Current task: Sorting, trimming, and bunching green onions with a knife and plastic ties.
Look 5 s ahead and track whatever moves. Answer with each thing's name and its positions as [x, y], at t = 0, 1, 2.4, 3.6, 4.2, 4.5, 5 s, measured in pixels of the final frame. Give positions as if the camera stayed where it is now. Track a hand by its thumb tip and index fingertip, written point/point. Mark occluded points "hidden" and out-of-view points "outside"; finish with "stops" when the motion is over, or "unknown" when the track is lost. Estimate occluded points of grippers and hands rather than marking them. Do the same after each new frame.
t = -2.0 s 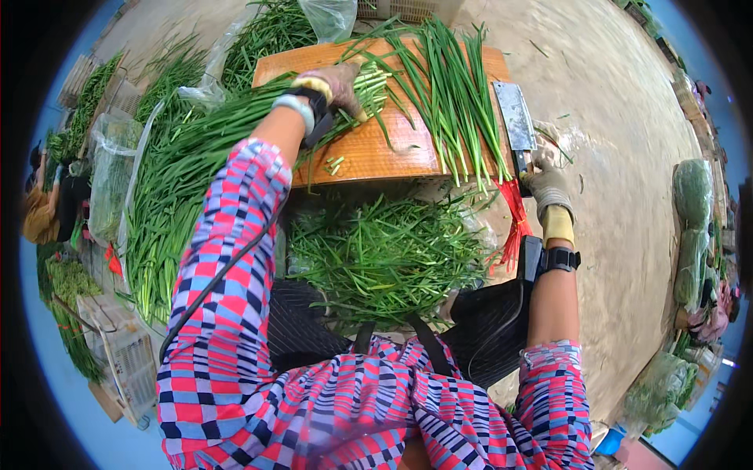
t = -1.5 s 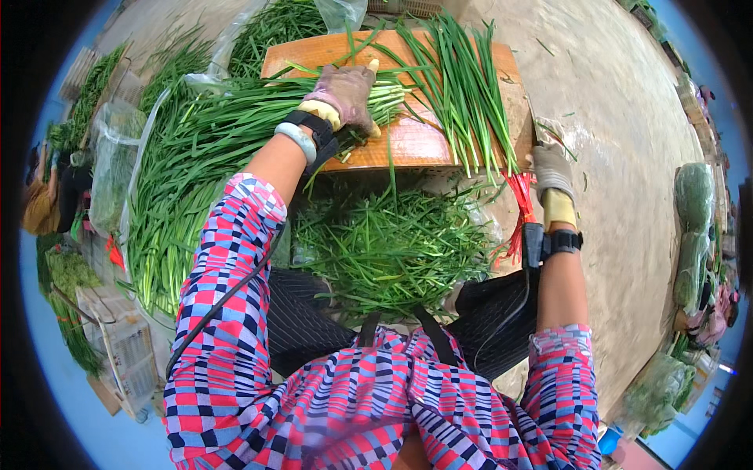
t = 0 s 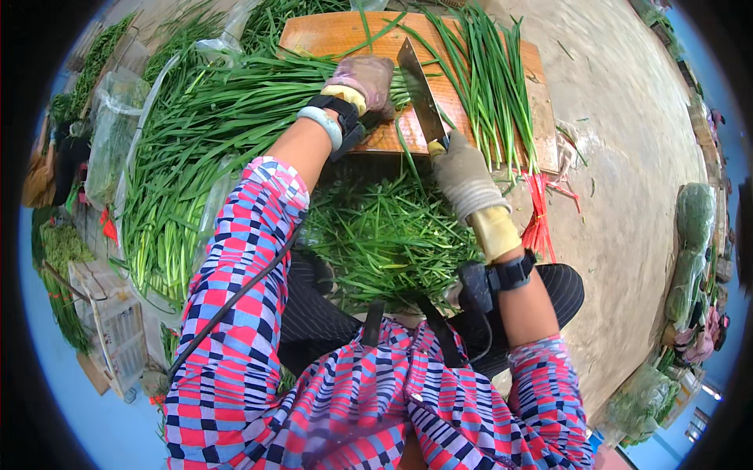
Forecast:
large bunch of green onions: [273, 96] [252, 51] [345, 67] [373, 24] [295, 66] [277, 93] [248, 81]
cleaver with black handle: [424, 103] [406, 141] [552, 113] hidden [560, 176] stops
left hand: [385, 109]/[378, 80] [338, 16]/outside [370, 144]/[430, 101] outside [215, 6]/outside [181, 45]/[195, 22] [126, 118]/[137, 95]
right hand: [428, 147]/[448, 143] [450, 175]/[454, 159] [550, 131]/[562, 112] [374, 16]/outside [415, 137]/[459, 83] [396, 109]/[406, 91] [462, 240]/[471, 208]

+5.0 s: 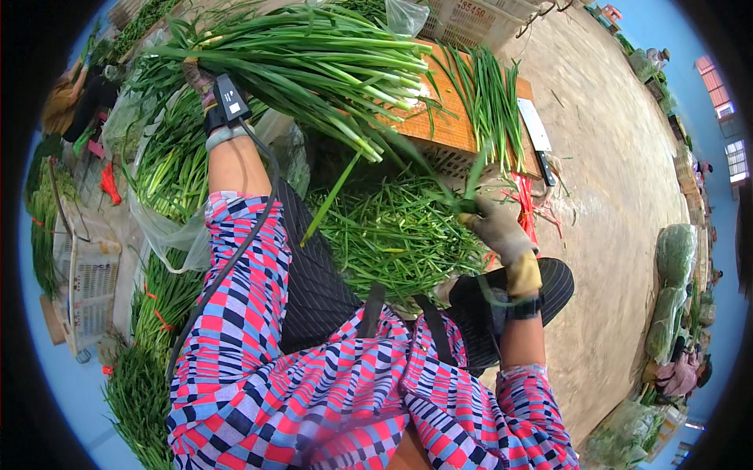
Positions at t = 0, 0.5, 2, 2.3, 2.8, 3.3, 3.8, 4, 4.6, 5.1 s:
large bunch of green onions: [300, 65] [316, 56] [318, 67] [315, 68] [314, 73] [306, 55] [302, 66] [313, 65] [308, 66] [328, 73]
left hand: [190, 57]/[205, 43] [201, 52]/[210, 39] [208, 46]/[224, 38] [216, 55]/[243, 55] [217, 56]/[239, 58] [201, 56]/[215, 51] [209, 53]/[218, 48] [213, 48]/[230, 45] [186, 59]/[207, 52] [208, 43]/[220, 35]
right hand: [458, 221]/[466, 198] [431, 132]/[417, 122] [382, 122]/[384, 103] [459, 184]/[453, 171] [407, 174]/[402, 172] [362, 104]/[363, 96] [414, 215]/[423, 179] [371, 177]/[388, 139] [367, 198]/[366, 162] [403, 138]/[387, 132]

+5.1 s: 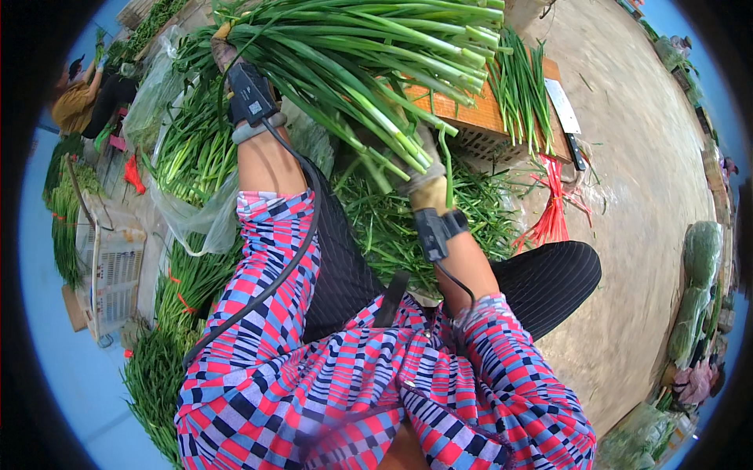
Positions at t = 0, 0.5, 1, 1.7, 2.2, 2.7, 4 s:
large bunch of green onions: [341, 59] [318, 57] [312, 62] [305, 56] [298, 65] [306, 69] [293, 65]
left hand: [214, 38]/[225, 29] [198, 46]/[211, 30] [191, 39]/[205, 23] [185, 52]/[202, 20] [191, 50]/[199, 25] [191, 54]/[203, 25] [167, 61]/[183, 14]
right hand: [418, 124]/[403, 118] [424, 161]/[437, 129] [433, 117]/[415, 105] [457, 133]/[450, 116] [409, 90]/[400, 81] [388, 155]/[380, 138] [454, 111]/[462, 97]

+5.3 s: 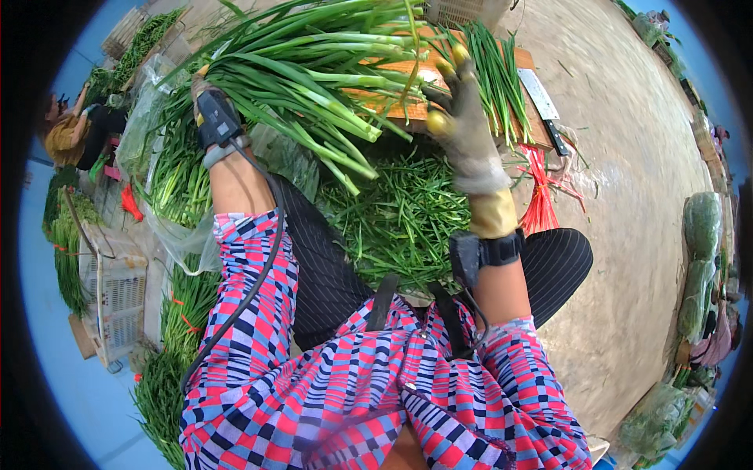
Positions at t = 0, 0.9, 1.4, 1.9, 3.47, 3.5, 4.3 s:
large bunch of green onions: [288, 68] [334, 32] [339, 31] [325, 37] [339, 4] outside outside
left hand: [218, 69]/[227, 66] [254, 34]/[256, 35] [255, 41]/[251, 41] [253, 33]/[257, 31] [254, 18]/[254, 15] [248, 22]/[248, 19] [237, 14]/[243, 11]
right hand: [415, 116]/[461, 55] [408, 63]/[405, 52] [442, 62]/[418, 48] [413, 97]/[414, 63] [367, 114]/[359, 93] [359, 110]/[354, 87] [365, 76]/[356, 78]

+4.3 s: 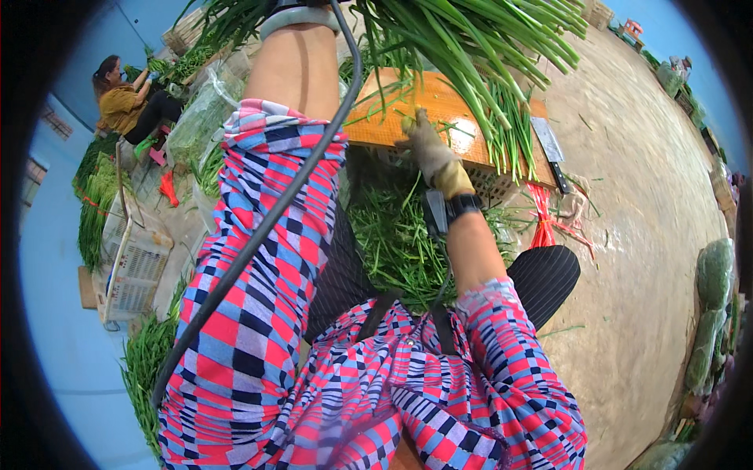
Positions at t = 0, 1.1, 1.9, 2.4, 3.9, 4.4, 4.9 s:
large bunch of green onions: [441, 23] [367, 19] [328, 98] [308, 151] [305, 140] [303, 154] [285, 106]
left hand: [307, 39]/[311, 38] outside [246, 22]/[244, 20] [195, 55]/[196, 35] [183, 90]/[174, 90] [186, 74]/[182, 75] [160, 75]/[191, 31]
right hand: [409, 117]/[401, 118] [428, 136]/[446, 121] [459, 181]/[465, 156] [414, 168]/[406, 118] [427, 191]/[428, 170] [424, 185]/[421, 185] [435, 202]/[444, 186]

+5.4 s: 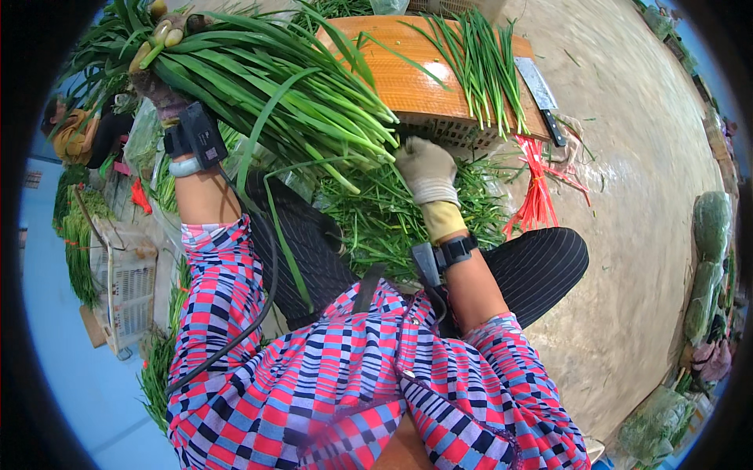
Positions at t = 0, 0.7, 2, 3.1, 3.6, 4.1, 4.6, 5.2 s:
large bunch of green onions: [259, 85] [407, 76] [419, 74] [439, 84] [435, 85] [435, 80] [435, 82] [435, 68]
left hand: [136, 65]/[166, 23] outside [396, 89]/[365, 67] [438, 96]/[447, 62] [421, 94]/[441, 63] [430, 97]/[446, 64] [431, 87]/[442, 59] [440, 77]/[420, 52]
right hand: [400, 151]/[410, 154] [417, 30]/[412, 11] [476, 104]/[481, 87] [439, 163]/[438, 173] [444, 162]/[443, 150] [450, 116]/[442, 114] [464, 295]/[450, 296] [450, 115]/[451, 108]

